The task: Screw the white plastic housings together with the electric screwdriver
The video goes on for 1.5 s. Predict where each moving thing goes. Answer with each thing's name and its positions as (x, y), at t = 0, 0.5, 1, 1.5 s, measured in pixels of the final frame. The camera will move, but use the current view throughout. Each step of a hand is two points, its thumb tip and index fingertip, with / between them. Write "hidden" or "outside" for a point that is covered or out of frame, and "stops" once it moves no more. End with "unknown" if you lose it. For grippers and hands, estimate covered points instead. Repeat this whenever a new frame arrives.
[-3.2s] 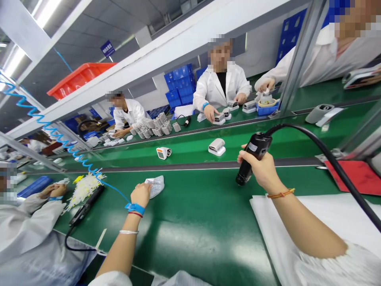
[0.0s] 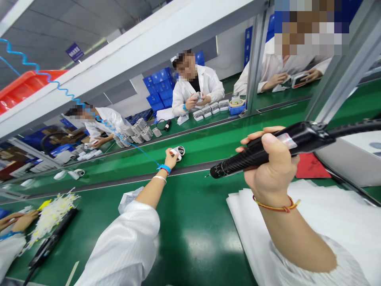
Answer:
black electric screwdriver: (268, 149) (250, 161) (238, 174) (215, 175)
white housing with grey cuff: (177, 153) (163, 196) (181, 220) (183, 217)
left hand: (178, 154)/(175, 150) (163, 189)/(173, 183) (194, 217)/(195, 203) (196, 218)/(197, 204)
right hand: (265, 135)/(266, 132) (262, 145)/(259, 138) (234, 161)/(231, 154) (204, 167)/(209, 160)

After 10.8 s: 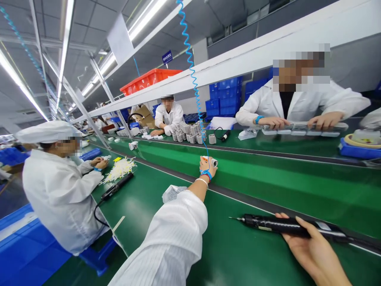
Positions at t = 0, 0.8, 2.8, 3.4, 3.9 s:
black electric screwdriver: (292, 226) (293, 227) (309, 221) (272, 207) (272, 206)
white housing with grey cuff: (210, 163) (202, 187) (226, 237) stops
left hand: (217, 168)/(212, 159) (199, 179)/(206, 180) (232, 251)/(234, 232) (234, 253)/(239, 239) (234, 252)/(240, 240)
right hand: (294, 220)/(292, 215) (295, 219)/(291, 213) (361, 216)/(328, 195) (269, 200)/(273, 195) (265, 201)/(267, 195)

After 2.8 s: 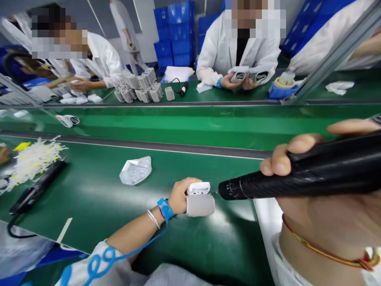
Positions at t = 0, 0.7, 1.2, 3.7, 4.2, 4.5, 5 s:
black electric screwdriver: (310, 171) (270, 166) (265, 164) hidden hidden hidden (264, 163)
white housing with grey cuff: (200, 200) (202, 201) (202, 202) (211, 111) stops
left hand: (203, 200)/(203, 185) (205, 202)/(207, 189) (205, 201)/(208, 189) (136, 174)/(131, 175) (140, 171)/(135, 173) (202, 180)/(204, 179) (221, 191)/(223, 184)

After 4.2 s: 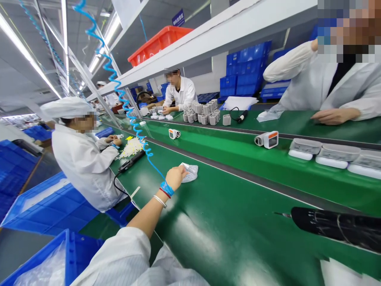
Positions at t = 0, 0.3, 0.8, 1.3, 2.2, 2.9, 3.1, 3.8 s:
black electric screwdriver: hidden hidden (319, 189) (304, 187) (304, 186) (319, 193) (322, 207) (303, 210)
left hand: (189, 173)/(185, 173) (246, 206)/(249, 205) (269, 227)/(273, 222) (268, 230)/(265, 226) (269, 231)/(262, 228) (268, 229)/(271, 226) (264, 232)/(265, 226) (257, 233)/(262, 221)

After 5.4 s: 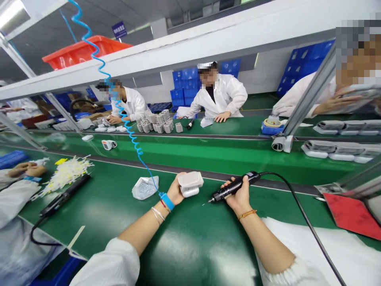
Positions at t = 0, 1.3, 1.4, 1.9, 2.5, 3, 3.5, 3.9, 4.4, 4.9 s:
black electric screwdriver: (234, 187) (251, 181) (250, 181) (249, 182) (254, 181) (247, 188) stops
white housing with grey cuff: hidden (195, 204) (194, 204) (191, 204) (188, 207) (181, 176) (178, 142) stops
right hand: (246, 176)/(235, 179) (260, 185)/(235, 173) (259, 186)/(234, 174) (252, 190)/(230, 180) (269, 177)/(245, 172) (257, 178)/(245, 181) (257, 177)/(245, 181) (256, 176)/(245, 180) (257, 179)/(245, 180) (257, 180)/(245, 179)

